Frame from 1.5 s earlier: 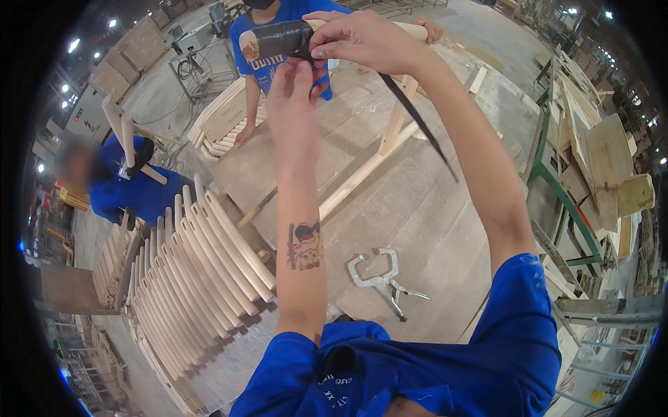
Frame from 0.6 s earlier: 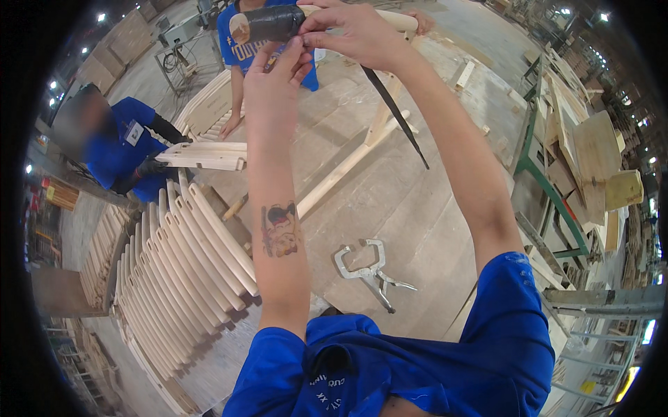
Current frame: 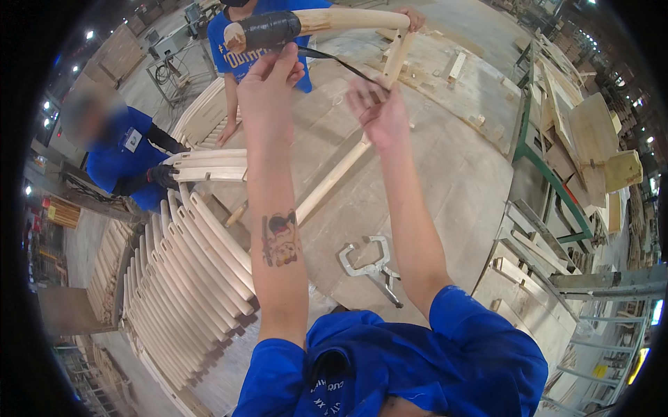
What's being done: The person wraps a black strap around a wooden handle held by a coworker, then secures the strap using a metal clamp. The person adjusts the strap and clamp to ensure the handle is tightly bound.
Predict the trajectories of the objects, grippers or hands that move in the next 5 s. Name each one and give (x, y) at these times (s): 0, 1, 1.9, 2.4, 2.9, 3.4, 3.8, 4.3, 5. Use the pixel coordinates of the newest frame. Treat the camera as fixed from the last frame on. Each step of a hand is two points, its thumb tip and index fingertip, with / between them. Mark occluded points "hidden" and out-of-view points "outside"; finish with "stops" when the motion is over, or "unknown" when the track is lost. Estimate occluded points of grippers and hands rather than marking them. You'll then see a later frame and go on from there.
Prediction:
black rubber strap: (273, 30) (279, 30) (282, 30) (280, 30) (281, 35) (281, 34) (287, 34) (282, 38) (279, 38)
right hand: (404, 78)/(387, 77) (353, 67)/(346, 50) (345, 71)/(331, 76) (339, 64)/(328, 72) (319, 52)/(311, 45) (320, 51)/(322, 39) (354, 58)/(361, 40) (310, 62)/(312, 50) (301, 43)/(299, 52)

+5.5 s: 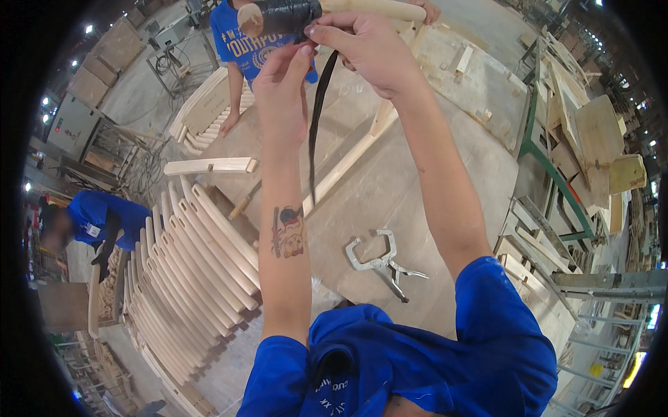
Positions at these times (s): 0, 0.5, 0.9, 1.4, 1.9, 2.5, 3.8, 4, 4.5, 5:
black rubber strap: (288, 16) (289, 14) (286, 17) (281, 24) (292, 25) (296, 21) (291, 28) (285, 28) (295, 23) (302, 21)
left hand: (304, 48)/(307, 39) (299, 34)/(296, 33) (296, 30)/(296, 33) (285, 32)/(293, 27) (289, 42)/(298, 37) (302, 42)/(313, 34) (306, 39)/(314, 27) (297, 27)/(307, 18) (300, 32)/(315, 23) (323, 34)/(318, 29)
right hand: (309, 32)/(307, 33) (312, 33)/(308, 41) (327, 45)/(324, 34) (319, 43)/(316, 32) (318, 37)/(321, 30) (334, 43)/(324, 36) (331, 38)/(320, 27) (332, 34)/(320, 24) (337, 33)/(323, 23) (328, 21)/(324, 18)

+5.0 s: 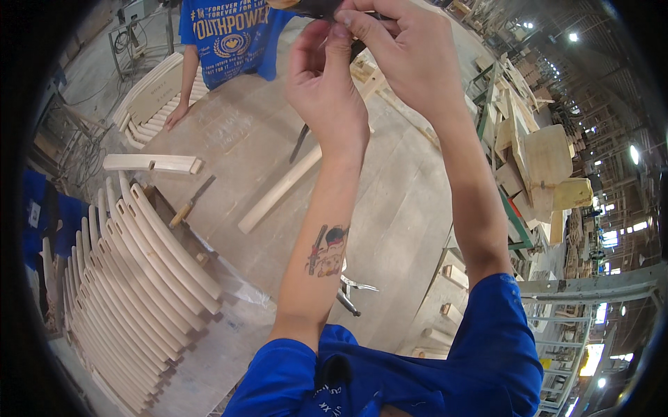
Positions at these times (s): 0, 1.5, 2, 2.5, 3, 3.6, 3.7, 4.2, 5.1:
black rubber strap: (317, 7) (251, 11) (211, 18) (191, 21) outside outside outside outside outside
metal locking C-clamp: (347, 285) (347, 285) (347, 285) (347, 285) (347, 285) (347, 285) (347, 285) (347, 285) (327, 286)
left hand: (337, 28)/(326, 21) (295, 29)/(293, 14) (271, 56)/(274, 54) (228, 202)/(223, 182) (255, 240)/(249, 222) (290, 245)/(283, 226) (300, 240)/(291, 218) (329, 267)/(326, 248) (323, 289)/(327, 298)
right hand: (353, 15)/(343, 11) (351, 9)/(360, 7) outside outside outside (339, 223)/(337, 210) (333, 234)/(329, 223) (415, 218)/(412, 211) (326, 303)/(331, 295)

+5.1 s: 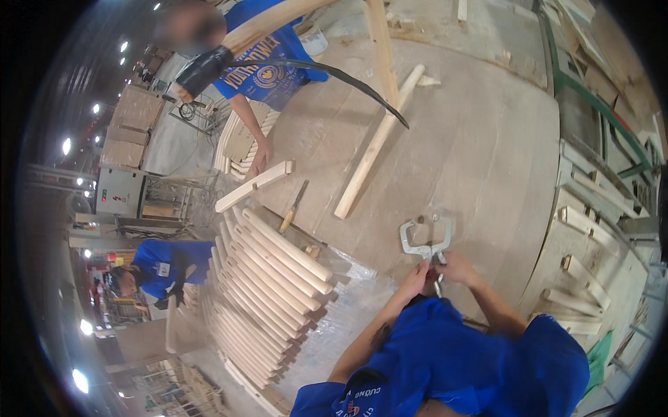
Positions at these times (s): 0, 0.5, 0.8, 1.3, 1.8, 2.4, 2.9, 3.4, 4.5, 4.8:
metal locking C-clamp: (431, 253) (317, 160) (301, 159) (295, 192) (251, 191) (208, 160) (280, 235) (335, 125) (305, 90) (347, 104)
left hand: (425, 257)/(434, 265) (311, 184)/(332, 187) (284, 177)/(310, 171) (305, 209)/(317, 205) (271, 237)/(241, 212) (211, 229)/(165, 212) (294, 250)/(304, 239) (327, 177)/(367, 180) (319, 119)/(363, 112) (349, 136)/(382, 134)
right hand: (433, 270)/(439, 261) (346, 220)/(352, 195) (327, 205)/(323, 179) (350, 209)/(350, 191) (283, 235)/(271, 242) (230, 229)/(204, 234) (319, 250)/(311, 233) (383, 192)/(367, 153) (339, 91)/(329, 72) (388, 134)/(367, 92)

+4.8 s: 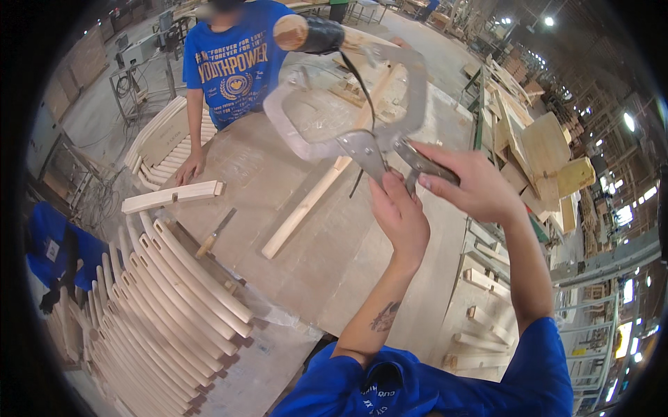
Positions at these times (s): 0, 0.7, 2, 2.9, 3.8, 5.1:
metal locking C-clamp: (374, 144) (359, 186) (365, 186) (317, 205) (287, 45) (311, 77)
left hand: (381, 171)/(399, 179) (360, 196)/(371, 194) (361, 188)/(378, 196) (314, 222)/(308, 227) (307, 86)/(205, 65) (363, 130)/(281, 153)
right hand: (426, 180)/(412, 143) (438, 90)/(394, 50) (405, 80)/(340, 52) (354, 231)/(345, 212) (275, 124)/(216, 145) (289, 133)/(245, 156)

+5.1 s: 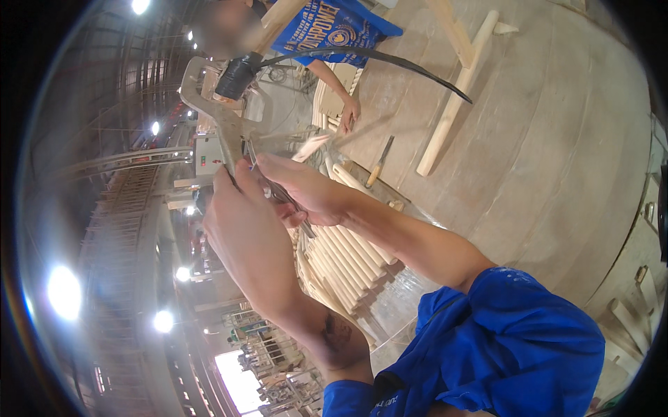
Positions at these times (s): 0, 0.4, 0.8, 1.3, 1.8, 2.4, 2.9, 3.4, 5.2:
metal locking C-clamp: (234, 130) (243, 134) (269, 126) (304, 99) (324, 63) (313, 70) (320, 65) (315, 60) (321, 64)
left hand: (242, 162)/(248, 177) (270, 165)/(262, 176) (301, 174)/(281, 152) (369, 154)/(341, 127) (367, 126)/(395, 104) (355, 131)/(394, 122) (362, 125)/(389, 103) (362, 112)/(397, 97) (431, 107)/(396, 98)
right hand: (260, 151)/(246, 180) (275, 152)/(255, 168) (296, 139)/(280, 142) (322, 147)/(338, 143) (336, 127)/(340, 112) (326, 136)/(330, 110) (334, 119)/(342, 105) (321, 116)/(332, 97) (343, 105)/(347, 92)

